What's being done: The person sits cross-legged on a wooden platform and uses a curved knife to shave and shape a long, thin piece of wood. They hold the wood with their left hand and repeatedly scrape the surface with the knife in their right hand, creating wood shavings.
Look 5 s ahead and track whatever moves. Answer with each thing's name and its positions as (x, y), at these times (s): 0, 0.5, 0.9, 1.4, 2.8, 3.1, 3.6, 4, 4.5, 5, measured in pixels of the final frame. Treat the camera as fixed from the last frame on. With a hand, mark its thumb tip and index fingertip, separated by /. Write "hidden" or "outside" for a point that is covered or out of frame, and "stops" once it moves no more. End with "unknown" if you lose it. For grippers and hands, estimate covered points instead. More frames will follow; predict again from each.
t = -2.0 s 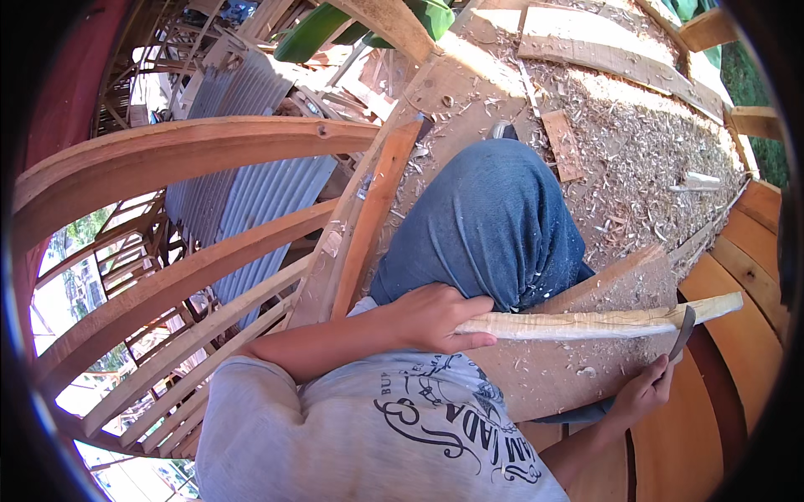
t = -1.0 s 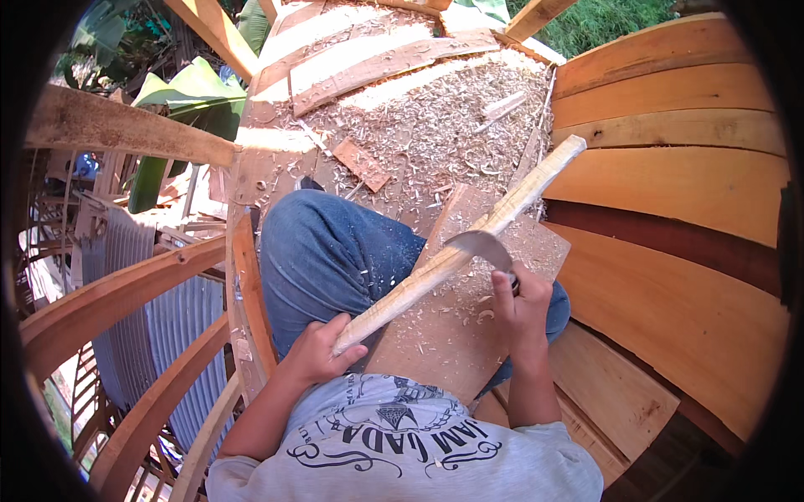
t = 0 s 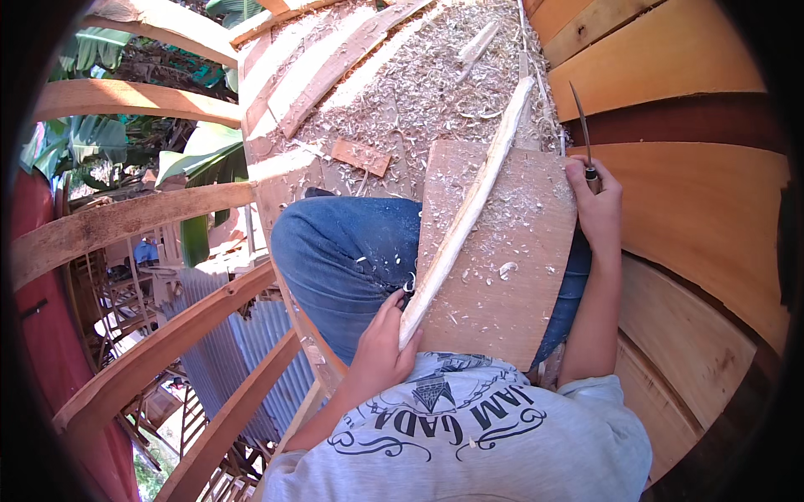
long thin wooden stick: (469, 213) (338, 236) (302, 251) (443, 204) (480, 204) (484, 201) stops
curved knife: (587, 141) (567, 138) (538, 129) (568, 143) (507, 178) (504, 202) (547, 159) (533, 172) (533, 163) (491, 220)
rectangular plywood board: (492, 251) (463, 258) (450, 259) (461, 251) stops
left hand: (416, 326)/(408, 308) (389, 336)/(391, 340) (367, 342)/(369, 342) (374, 337)/(358, 338) (391, 322)/(372, 315) stops
right hand: (572, 163)/(572, 165) (552, 160)/(550, 157) (523, 152)/(525, 153) (551, 169)/(552, 188) (511, 202)/(550, 212) (528, 208)/(563, 218) (541, 194)/(574, 212) (528, 204)/(564, 218) (525, 192)/(567, 209) (520, 201)/(563, 208)

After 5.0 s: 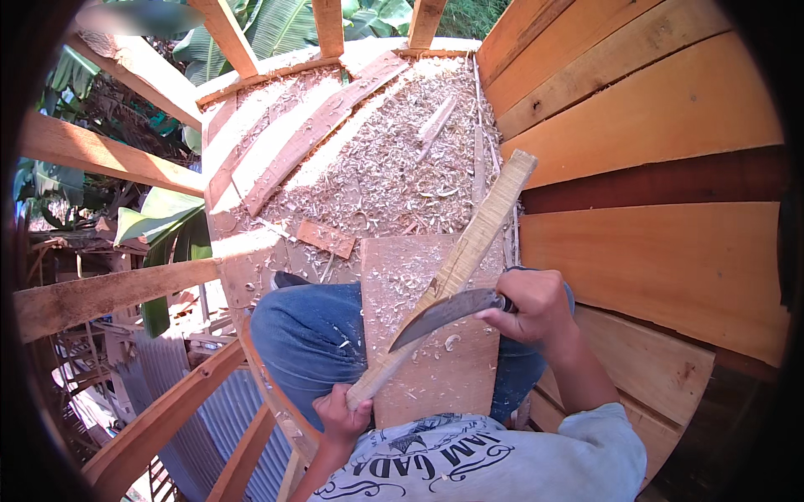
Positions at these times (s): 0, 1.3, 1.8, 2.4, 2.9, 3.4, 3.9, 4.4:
long thin wooden stick: (448, 281) (422, 269) (415, 266) (403, 255) (412, 266) (415, 269) (409, 262) (390, 261)
curved knife: (462, 306) (466, 235) (403, 355) (443, 268) (408, 326) (430, 299) (531, 249) (423, 284)
left hand: (373, 399)/(353, 394) (370, 392)/(354, 393) (364, 389)/(352, 389) (359, 384)/(349, 391) (372, 384)/(355, 386) (374, 380)/(357, 384) (370, 380)/(357, 384) (353, 379)/(354, 390)
right hand: (488, 288)/(523, 286) (475, 254)/(505, 257) (421, 359)/(445, 344) (456, 283)/(484, 291) (420, 343)/(459, 337) (438, 315)/(481, 315) (527, 271)/(549, 289) (431, 301)/(469, 304)

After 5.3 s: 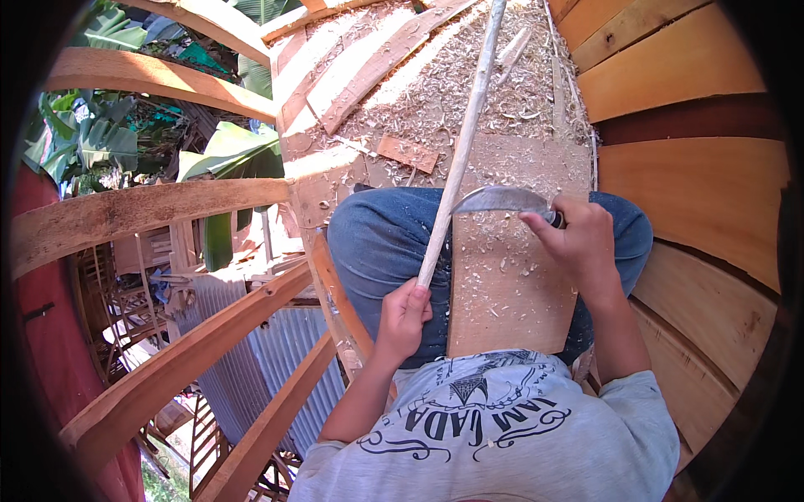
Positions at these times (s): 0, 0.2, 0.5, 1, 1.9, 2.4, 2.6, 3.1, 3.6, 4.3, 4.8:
long thin wooden stick: (464, 148) (459, 148) (460, 151) (457, 154) (498, 174) (520, 172) (520, 178) (534, 179) (542, 180) (556, 178) (558, 179)
curved knife: (513, 200) (454, 256) (471, 225) (449, 261) (498, 254) (492, 299) (522, 258) (548, 228) (517, 284) (559, 228) (591, 197)
left hand: (421, 285)/(426, 308) (420, 285)/(426, 307) (423, 283)/(426, 305) (424, 290)/(427, 311) (477, 329)/(463, 337) (495, 335)/(477, 339) (499, 338)/(480, 340) (503, 341)/(483, 337) (502, 353)/(485, 346) (513, 346)/(493, 340) (517, 353)/(493, 345)
right hand: (519, 217)/(557, 225) (465, 272)/(510, 264) (498, 219)/(540, 224) (463, 268)/(511, 258) (506, 279)/(543, 269) (515, 299)/(545, 282) (535, 280)/(558, 273) (544, 271)/(561, 260) (539, 287)/(545, 271) (553, 264)/(549, 252) (588, 238)/(576, 250)

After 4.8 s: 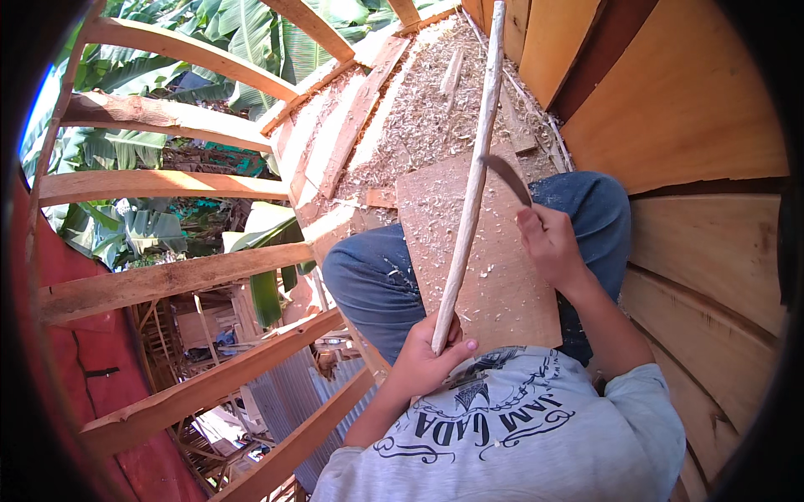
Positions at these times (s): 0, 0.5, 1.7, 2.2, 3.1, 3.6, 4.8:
long thin wooden stick: (476, 181) (322, 221) (483, 272) (462, 218) (493, 219) (501, 227) (496, 221)
curved knife: (516, 184) (522, 290) (588, 185) (472, 287) (503, 264) (557, 200) (488, 284)
left hand: (476, 346)/(454, 341) (448, 289)/(453, 283) (420, 347)/(394, 339) (454, 326)/(450, 320) (474, 332)/(473, 338) (476, 342)/(474, 351) (473, 339)/(469, 346)
right hand: (519, 223)/(526, 238) (522, 316)/(509, 314) (591, 197)/(564, 239) (482, 299)/(516, 287) (502, 282)/(547, 265) (548, 223)/(580, 232) (509, 274)/(548, 261)

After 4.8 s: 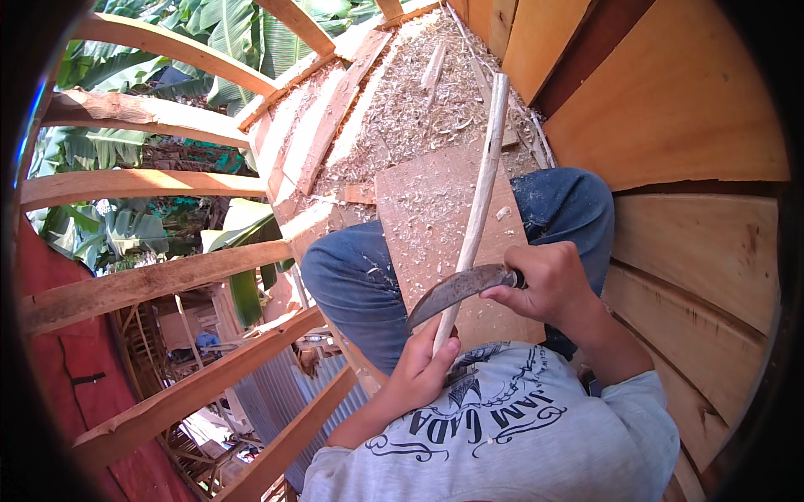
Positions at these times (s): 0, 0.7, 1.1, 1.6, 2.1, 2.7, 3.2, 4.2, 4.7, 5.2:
long thin wooden stick: (477, 218) (483, 223) (477, 225) (480, 224) (465, 223) (479, 217) (465, 213) (478, 210) (473, 203) (454, 195)
curved knife: (470, 284) (494, 247) (463, 301) (482, 262) (482, 236) (488, 246) (485, 233) (463, 290) (497, 238) (472, 266)
left hand: (456, 340)/(452, 346) (459, 335)/(457, 330) (456, 337)/(450, 338) (456, 334)/(453, 332) (450, 335)/(445, 334) (459, 327)/(457, 326) (452, 327)/(450, 321) (439, 325)/(443, 322) (430, 320)/(434, 324) (430, 319)/(422, 312)
right hand: (491, 273)/(532, 259) (496, 271)/(530, 261) (477, 297)/(510, 284) (489, 278)/(516, 267) (480, 269)/(508, 260) (481, 268)/(508, 260) (486, 253)/(513, 242) (477, 264)/(503, 257) (489, 258)/(503, 260) (473, 284)/(500, 271)

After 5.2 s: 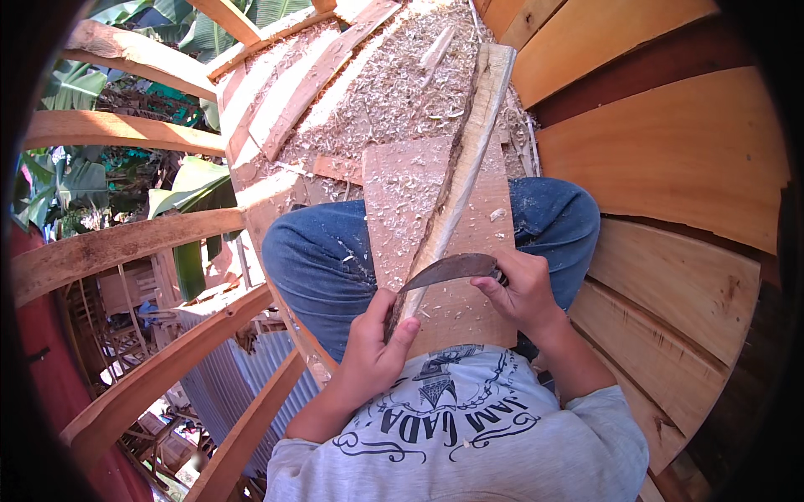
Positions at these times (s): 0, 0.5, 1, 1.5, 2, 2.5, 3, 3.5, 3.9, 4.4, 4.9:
long thin wooden stick: (457, 188) (472, 201) (477, 208) (476, 213) (472, 214) (480, 217) (480, 214) (473, 208) (476, 209) (481, 209) (473, 211)
curved knife: (464, 266) (491, 239) (489, 241) (494, 223) (502, 221) (505, 221) (500, 220) (499, 210) (469, 257) (566, 161) (491, 236)
left hand: (416, 320)/(405, 311) (430, 331)/(411, 318) (436, 335)/(416, 324) (438, 332)/(421, 318) (437, 333)/(420, 321) (441, 336)/(425, 325) (444, 334)/(425, 324) (441, 334)/(425, 318) (441, 334)/(426, 316) (441, 342)/(424, 330) (444, 334)/(424, 317)
right hand: (465, 286)/(491, 275) (488, 268)/(526, 266) (482, 278)/(519, 269) (488, 261)/(525, 257) (490, 258)/(524, 256) (498, 254)/(531, 253) (496, 244)/(533, 245) (489, 246)/(519, 243) (481, 268)/(510, 261) (547, 192)/(551, 215) (493, 251)/(531, 240)

